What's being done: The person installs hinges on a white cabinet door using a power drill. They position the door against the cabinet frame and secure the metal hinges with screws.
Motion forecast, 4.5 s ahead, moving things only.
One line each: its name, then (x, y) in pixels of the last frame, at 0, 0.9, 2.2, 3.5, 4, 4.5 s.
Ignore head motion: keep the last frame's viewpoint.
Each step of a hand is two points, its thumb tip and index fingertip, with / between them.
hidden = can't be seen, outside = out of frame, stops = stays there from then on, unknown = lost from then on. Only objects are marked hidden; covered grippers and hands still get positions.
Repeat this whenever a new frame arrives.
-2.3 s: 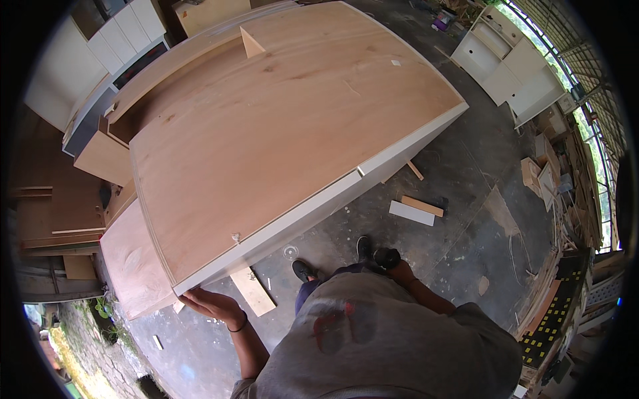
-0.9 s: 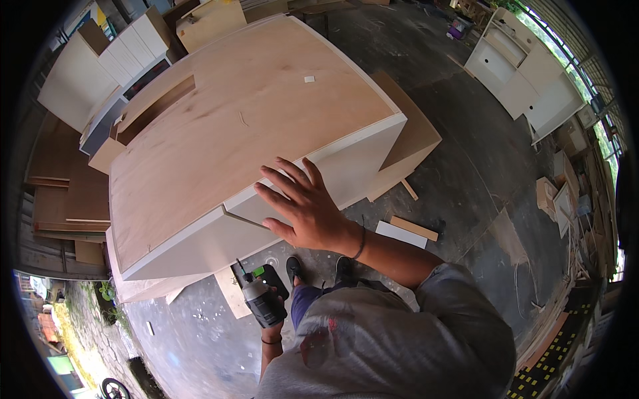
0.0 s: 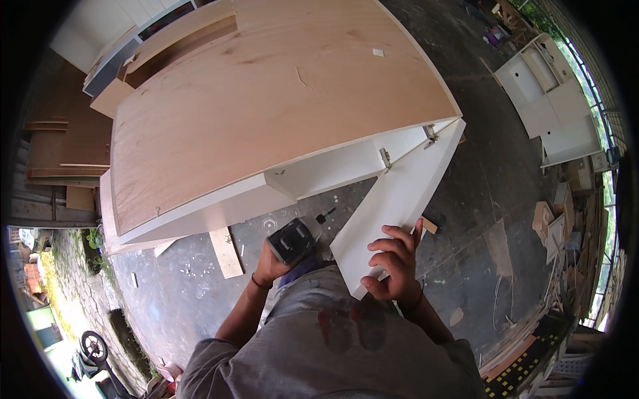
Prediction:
black cordless drill: (295, 240) (380, 178) stops
white hinged cabinet door: (396, 204) (424, 220) stops
left hand: (307, 251)/(306, 233) (392, 149)/(389, 148) stops
right hand: (360, 275)/(376, 265) (451, 297)/(458, 252) stops

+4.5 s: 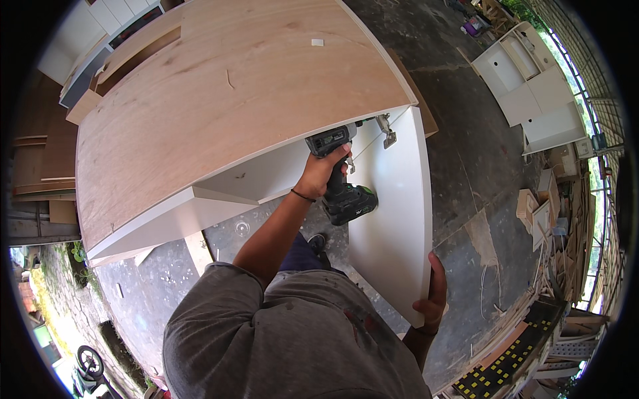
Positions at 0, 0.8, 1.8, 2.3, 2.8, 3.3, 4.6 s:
black cordless drill: (335, 176) (336, 176) (324, 198) stops
left hand: (348, 146)/(348, 147) (349, 146)/(347, 148) (327, 175)/(327, 179) stops
right hand: (420, 304)/(430, 255) (420, 304)/(431, 254) (422, 316)/(443, 268) (421, 324)/(445, 273) (421, 323)/(445, 275) stops

